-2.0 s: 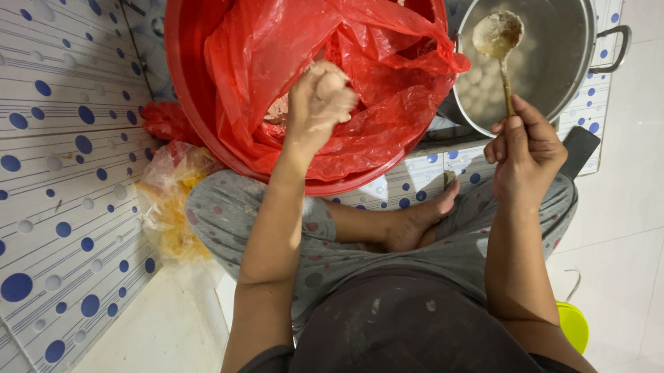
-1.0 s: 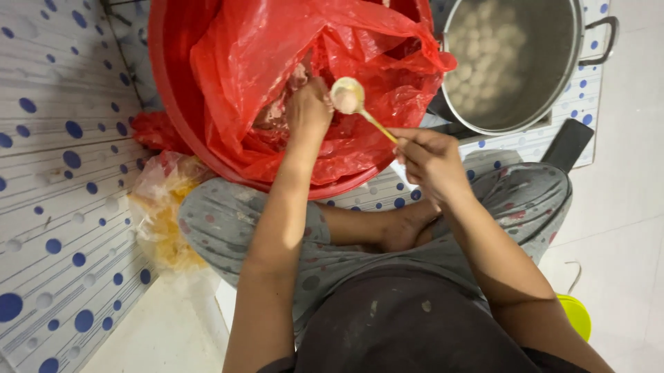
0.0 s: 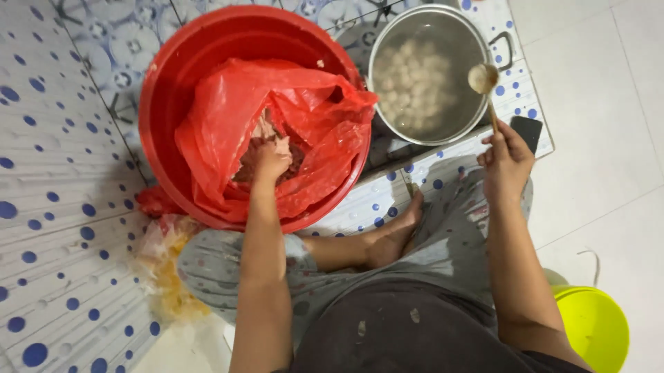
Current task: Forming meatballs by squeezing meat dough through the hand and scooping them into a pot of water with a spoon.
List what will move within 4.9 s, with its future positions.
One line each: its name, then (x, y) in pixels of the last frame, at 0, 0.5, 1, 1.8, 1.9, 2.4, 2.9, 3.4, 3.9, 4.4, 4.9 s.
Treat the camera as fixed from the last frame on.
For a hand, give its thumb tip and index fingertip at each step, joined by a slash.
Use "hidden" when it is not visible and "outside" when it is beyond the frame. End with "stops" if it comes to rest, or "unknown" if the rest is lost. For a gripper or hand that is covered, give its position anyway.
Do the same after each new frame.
gold metal spoon: (488, 95) (467, 121) (419, 128) (388, 118) (386, 118) (336, 128) (274, 142) (372, 116) (413, 90) (429, 89) (429, 97)
pale round meatball: hidden hidden hidden hidden hidden hidden (269, 144) (357, 107) hidden hidden hidden
left hand: (293, 160)/(282, 151) (257, 135)/(242, 118) (268, 135)/(269, 132) (284, 139)/(274, 135) (289, 142)/(272, 138) (285, 145)/(272, 135) (290, 137)/(285, 145) (300, 151)/(285, 141) (293, 149)/(279, 146) (294, 159)/(283, 161) (257, 143)/(246, 133)
right hand: (497, 132)/(498, 120) (479, 160)/(478, 147) (439, 165)/(435, 150) (414, 157)/(407, 142) (412, 157)/(406, 143) (376, 160)/(363, 148) (320, 168)/(300, 161) (407, 148)/(401, 135) (435, 113)/(428, 102) (452, 103)/(443, 96) (446, 116)/(439, 106)

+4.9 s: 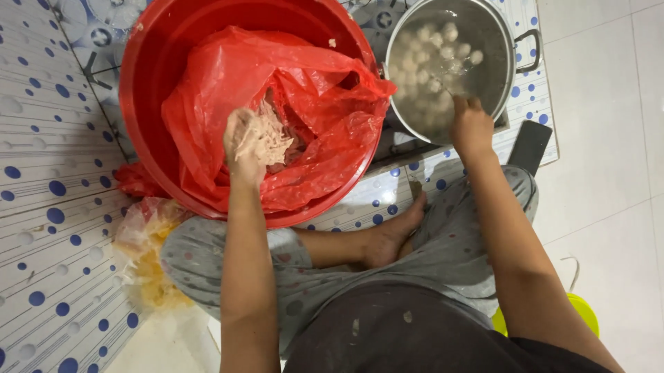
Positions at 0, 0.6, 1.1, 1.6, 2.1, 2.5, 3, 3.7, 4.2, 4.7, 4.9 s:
gold metal spoon: (446, 90) (433, 103) (391, 111) (389, 109) (356, 112) (289, 126) (324, 146) (473, 68) (498, 70) (472, 71) (463, 73)
pale round meatball: hidden hidden hidden hidden hidden (272, 131) (306, 137) hidden hidden hidden hidden
left hand: (261, 126)/(249, 114) (299, 120)/(277, 120) (297, 123)/(282, 118) (299, 126)/(290, 122) (285, 119)/(281, 121) (303, 126)/(293, 134) (296, 137)/(299, 133) (280, 152)/(274, 150) (284, 127)/(273, 98) (265, 121)/(267, 135) (291, 123)/(282, 116)
right hand: (461, 113)/(455, 101) (456, 138)/(451, 125) (419, 150)/(412, 137) (419, 150)/(412, 137) (396, 151)/(387, 135) (344, 164)/(323, 150) (363, 168)/(355, 159) (485, 110)/(482, 94) (508, 123)/(505, 108) (487, 126)/(484, 109) (481, 126)/(477, 109)

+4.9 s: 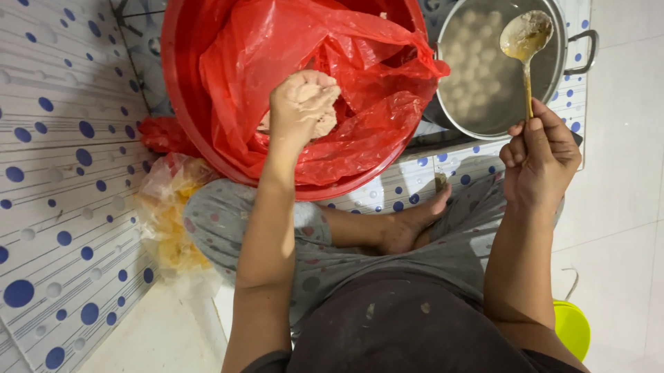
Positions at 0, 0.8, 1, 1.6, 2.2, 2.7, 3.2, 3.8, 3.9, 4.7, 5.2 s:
gold metal spoon: (526, 61) (515, 60) (500, 62) (347, 92) (466, 90) (469, 70) (366, 129) (385, 123) (386, 121) (390, 118) (394, 109)
pale pink meat dough: (316, 104) (317, 108) (319, 106) (318, 109) (311, 102) (318, 115) (326, 90) (321, 104) (323, 105) (323, 105) (317, 104)
pale round meatball: hidden (312, 101) (313, 100) (318, 98) (453, 74) hidden hidden hidden hidden hidden hidden
left hand: (336, 93)/(329, 84) (345, 103)/(333, 101) (326, 90)/(331, 106) (350, 98)/(335, 106) (329, 102)/(329, 103) (340, 83)/(317, 99) (363, 97)/(352, 86) (340, 88)/(326, 92) (332, 85)/(330, 89) (354, 93)/(339, 93) (340, 90)/(333, 87)
right hand: (535, 119)/(533, 101) (525, 118)/(523, 100) (512, 120)/(512, 103) (395, 143)/(379, 127) (487, 131)/(483, 118) (475, 126)/(475, 105) (389, 150)/(380, 141) (416, 152)/(406, 142) (417, 150)/(407, 139) (420, 147)/(410, 137) (425, 143)/(417, 132)

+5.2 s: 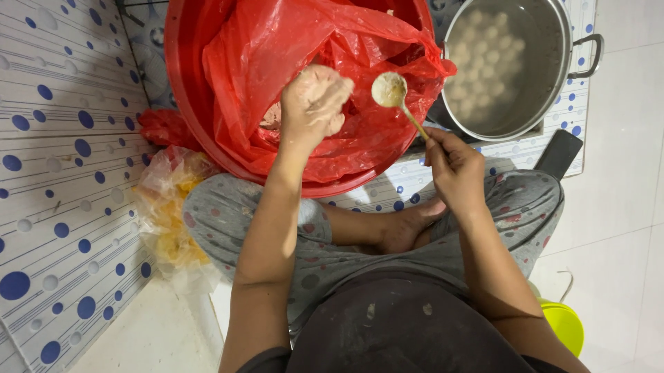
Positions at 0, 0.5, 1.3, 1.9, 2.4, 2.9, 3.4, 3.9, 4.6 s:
gold metal spoon: (402, 106) (349, 84) (480, 94) (359, 131) (393, 155) (401, 177) (419, 168) (515, 131) (471, 131)
pale pink meat dough: (324, 98) (317, 104) (312, 98) (335, 100) (292, 101) (306, 97) (315, 107) (328, 125) (335, 142)
pale round meatball: hidden (317, 94) (469, 87) hidden hidden hidden hidden hidden hidden
left hand: (348, 84)/(341, 81) (346, 87)/(331, 101) (335, 98)/(329, 103) (341, 82)/(338, 70) (297, 83)/(284, 70) (303, 78)/(300, 78) (330, 84)/(330, 80) (351, 110)/(324, 90) (361, 114)/(352, 115)
right hand: (431, 141)/(424, 130) (395, 130)/(381, 113) (491, 120)/(488, 114) (388, 152)/(377, 145) (423, 179)/(413, 174) (428, 202)/(420, 193) (449, 196)/(439, 187) (519, 179)/(516, 167) (495, 178)/(490, 163)

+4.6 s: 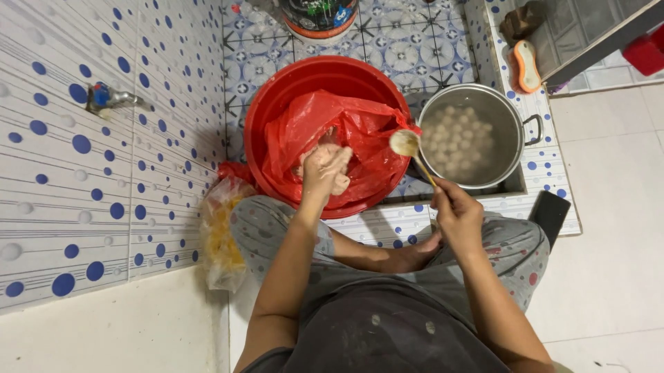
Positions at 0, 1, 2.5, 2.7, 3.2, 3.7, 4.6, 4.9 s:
gold metal spoon: (415, 157) (391, 175) (393, 202) (398, 198) (409, 195) (413, 192) (374, 170) (382, 185)
pale pink meat dough: (332, 168) (329, 167) (329, 162) (332, 160) (350, 166) (348, 172) (351, 172) (339, 173)
pale round meatball: hidden hidden hidden hidden hidden (348, 167) (353, 165) (367, 176)
left hand: (347, 149)/(344, 153) (347, 173)/(345, 173) (321, 151)/(325, 156) (330, 146)/(340, 146) (357, 155)/(357, 160) (369, 172)/(362, 173) (374, 171)/(367, 172) (360, 181)/(358, 175)
right hand: (438, 191)/(432, 179) (419, 198)/(411, 192) (419, 220)/(409, 215) (423, 221)/(415, 216) (434, 217)/(427, 210) (438, 215)/(432, 209) (399, 194)/(389, 187) (411, 203)/(402, 198)

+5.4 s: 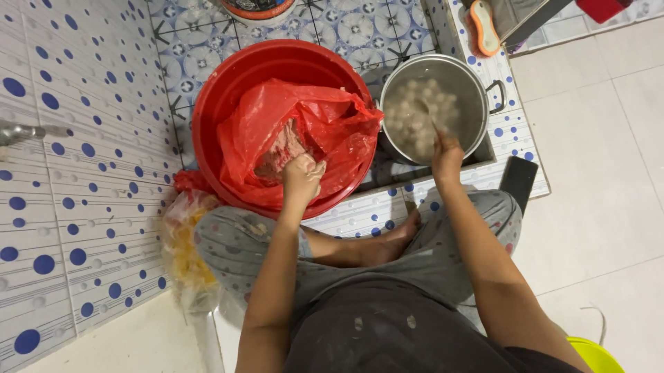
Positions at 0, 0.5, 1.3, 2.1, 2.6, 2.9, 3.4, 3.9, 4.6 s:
gold metal spoon: (430, 119) (349, 192) (346, 171) (341, 149) (341, 145) (322, 136) (293, 140) (377, 129) (333, 153)
pale pink meat dough: (304, 166) (318, 169) (279, 146) (270, 140) (275, 145) (281, 142) (282, 151) (288, 152) (280, 151)
pale round meatball: hidden hidden hidden hidden (275, 141) (279, 143) (285, 146) (364, 119) hidden
left hand: (320, 162)/(315, 172) (338, 166)/(339, 160) (302, 136)/(291, 145) (283, 135)/(278, 149) (286, 138)/(288, 145) (294, 135)/(292, 134) (299, 146)/(298, 145) (298, 156)/(299, 154) (294, 133)/(280, 142)
right hand: (437, 137)/(438, 129) (364, 193)/(357, 193) (374, 186)/(367, 182) (367, 166)/(362, 162) (368, 165)/(362, 159) (352, 158)/(343, 150) (327, 166)/(315, 159) (402, 154)/(398, 149) (353, 174)/(349, 170)

